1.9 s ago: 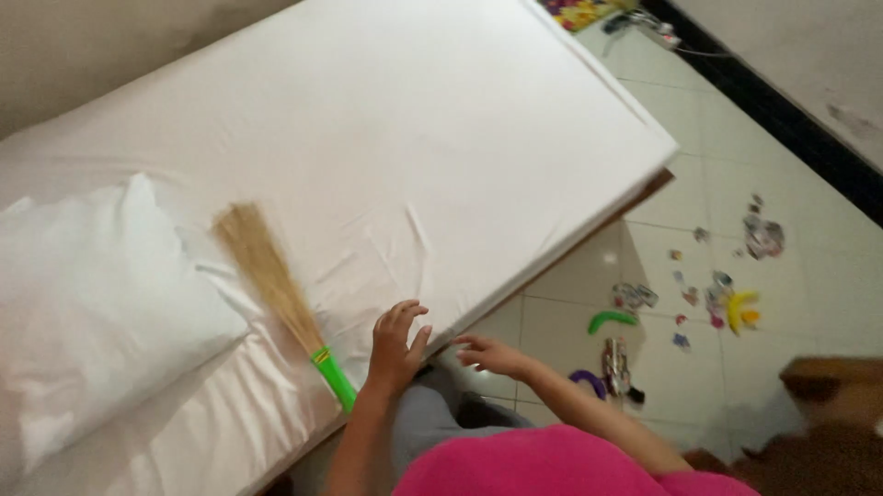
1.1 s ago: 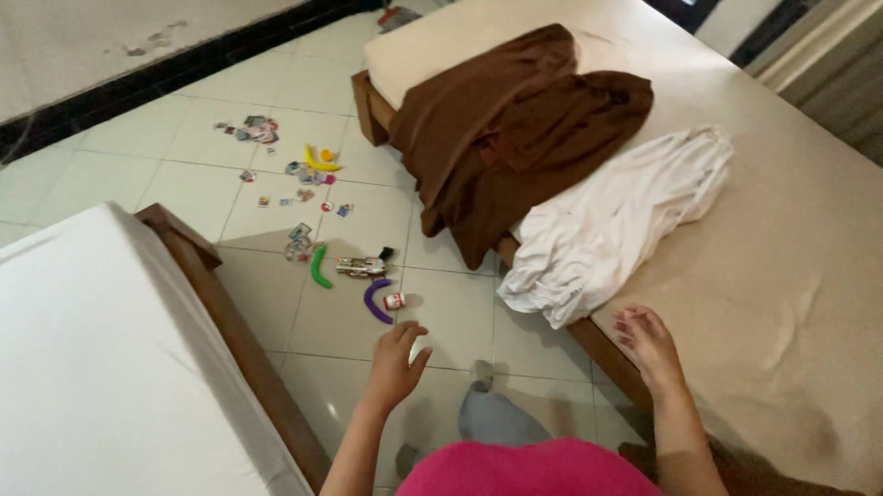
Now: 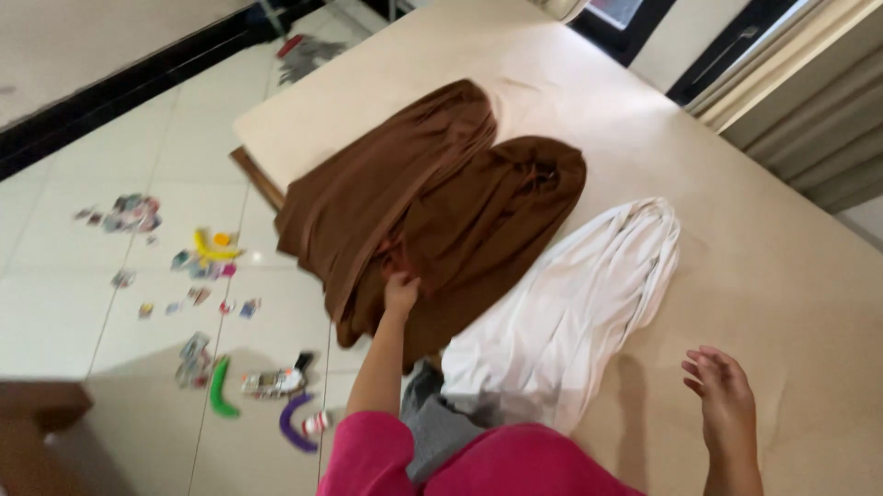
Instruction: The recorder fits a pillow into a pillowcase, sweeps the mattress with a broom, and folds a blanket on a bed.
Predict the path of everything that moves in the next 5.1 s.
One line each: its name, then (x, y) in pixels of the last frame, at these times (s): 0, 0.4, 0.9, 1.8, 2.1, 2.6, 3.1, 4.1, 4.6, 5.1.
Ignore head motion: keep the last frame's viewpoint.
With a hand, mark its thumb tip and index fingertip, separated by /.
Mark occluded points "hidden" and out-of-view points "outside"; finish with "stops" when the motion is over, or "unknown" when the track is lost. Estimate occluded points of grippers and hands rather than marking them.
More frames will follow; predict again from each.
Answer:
dark brown blanket with reddish trim: (476, 241) (472, 249) (461, 248) (377, 452) outside outside outside outside outside (333, 476)
left hand: (418, 279)/(407, 272) (414, 267)/(379, 281) (439, 261)/(434, 263) outside outside outside outside outside outside outside
right hand: (706, 359)/(703, 351) (661, 308)/(662, 299) (579, 300)/(576, 293) (420, 435)/(401, 417) (379, 468)/(362, 463) (405, 462)/(399, 441) outside outside (367, 461)/(370, 451) (590, 255)/(575, 245)

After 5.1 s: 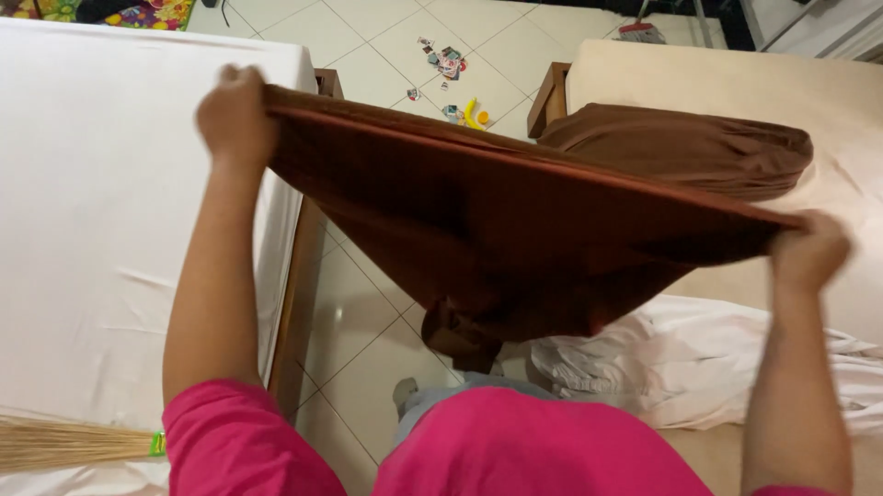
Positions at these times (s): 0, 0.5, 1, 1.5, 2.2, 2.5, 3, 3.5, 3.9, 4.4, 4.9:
dark brown blanket with reddish trim: (504, 227) (482, 256) (487, 282) (509, 278) (537, 262) (547, 252) (546, 242) (534, 246) (487, 284) (540, 253) (479, 247)
left hand: (254, 108)/(255, 94) (252, 121)/(259, 117) (532, 194)/(530, 180) (420, 219)/(426, 205) (476, 276)/(491, 259) (455, 197)/(460, 196) (492, 226)/(501, 208) (478, 178)/(486, 172) (509, 241)/(521, 221) (384, 268)/(384, 264) (366, 252)/(384, 219)
right hand: (802, 237)/(794, 222) (760, 244)/(755, 226) (545, 210)/(537, 196) (631, 200)/(638, 182) (684, 126)/(662, 157) (691, 144)/(695, 125) (649, 156)/(645, 145) (659, 157)/(690, 106) (585, 227)/(574, 203) (761, 90)/(763, 75) (695, 125)/(702, 105)

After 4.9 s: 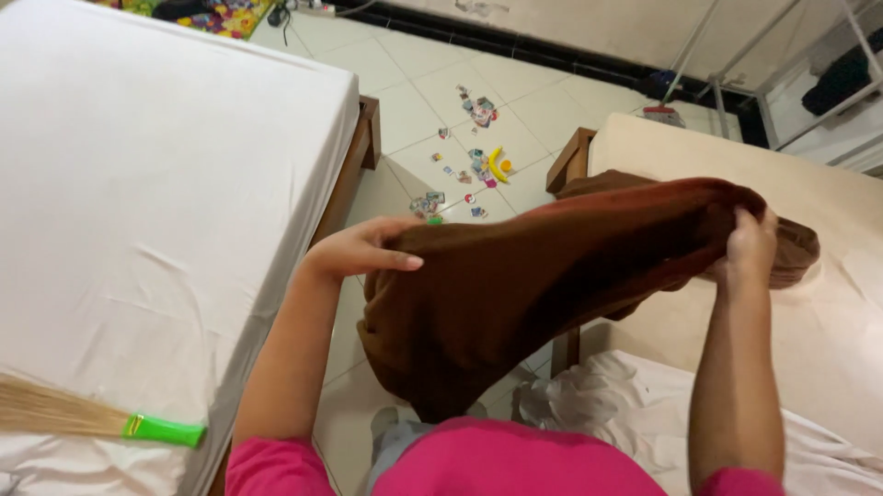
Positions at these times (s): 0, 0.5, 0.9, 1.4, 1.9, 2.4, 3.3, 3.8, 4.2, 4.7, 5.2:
dark brown blanket with reddish trim: (517, 282) (476, 350) (513, 333) (470, 333) (483, 348) (473, 317) (448, 339) (442, 339) (469, 351) (568, 273) (579, 242)
left hand: (420, 263)/(440, 238) (520, 284)/(526, 260) (449, 350)/(460, 344) (491, 291)/(497, 270) (435, 337)/(427, 326) (368, 215)/(387, 213) (526, 301)/(526, 284) (516, 279)/(520, 278) (530, 272)/(532, 264) (506, 331)/(510, 317) (445, 242)/(434, 226)
right hand: (742, 205)/(750, 189) (534, 308)/(518, 267) (639, 242)/(637, 234) (553, 281)/(543, 235) (576, 299)/(569, 290) (707, 225)/(719, 214) (533, 270)/(535, 262) (528, 286)/(518, 274) (536, 293)/(524, 275) (700, 148)/(697, 142) (785, 104)/(778, 97)

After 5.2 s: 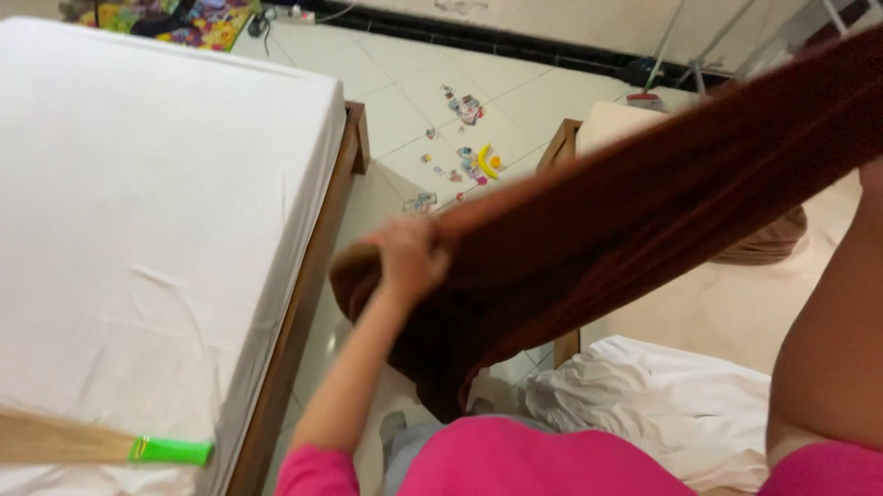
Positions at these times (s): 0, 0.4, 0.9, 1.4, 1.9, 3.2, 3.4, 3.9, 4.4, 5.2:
dark brown blanket with reddish trim: (579, 241) (574, 254) (581, 278) (581, 287) (580, 281) (574, 291) (528, 258) (487, 212) (498, 188) (491, 294)
left hand: (445, 244)/(433, 227) (524, 288)/(514, 279) (525, 293)/(521, 272) (517, 308)/(519, 303) (539, 302)/(531, 284) (405, 265)/(413, 256) (401, 175)/(400, 160) (379, 36)/(380, 42) (334, 72)/(334, 69) (486, 253)/(483, 251)
right hand: (785, 96)/(778, 89) (697, 118)/(689, 116) (720, 121)/(710, 117) (726, 156)/(714, 145) (731, 161)/(719, 151) outside outside (809, 215)/(804, 207) (828, 173)/(814, 159) (650, 231)/(673, 204)

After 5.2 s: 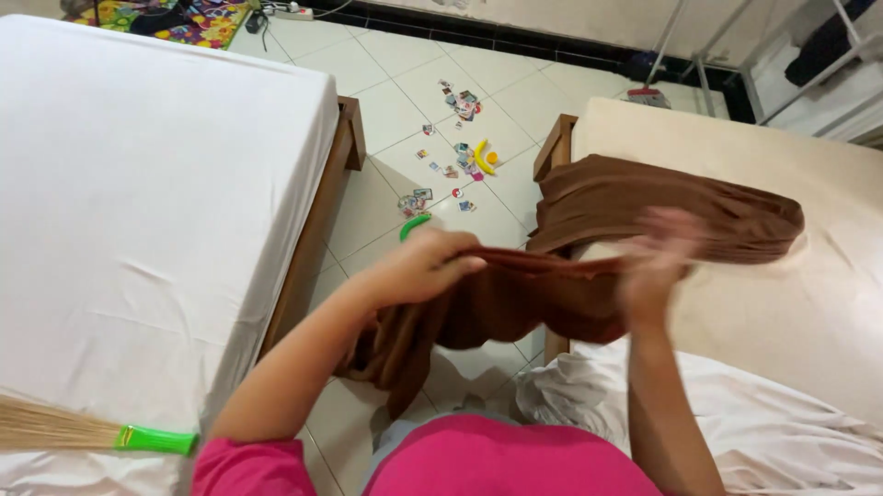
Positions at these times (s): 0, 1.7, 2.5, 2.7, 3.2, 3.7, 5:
dark brown blanket with reddish trim: (483, 300) (596, 250) (580, 279) (585, 274) (580, 279) (597, 291) (676, 333)
left hand: (479, 262)/(476, 259) (473, 323)/(484, 319) (500, 303)/(495, 280) (442, 255)/(449, 249) (473, 304)/(487, 301) (454, 265)/(451, 246) (489, 333)/(488, 323)

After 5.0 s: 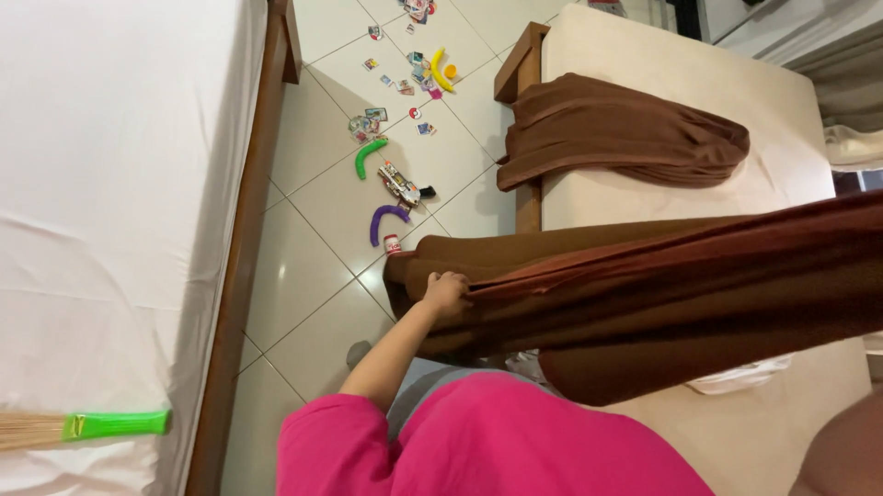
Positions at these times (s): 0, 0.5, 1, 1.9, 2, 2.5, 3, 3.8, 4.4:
dark brown blanket with reddish trim: (642, 296) (607, 270) (555, 272) (574, 265) (562, 268) (407, 287) outside (122, 231) (83, 216)
left hand: (469, 306)/(467, 297) (378, 193)/(380, 191) (285, 151)/(291, 149) (350, 341)/(313, 315) (326, 350)/(305, 330) (140, 369)/(152, 345) unknown

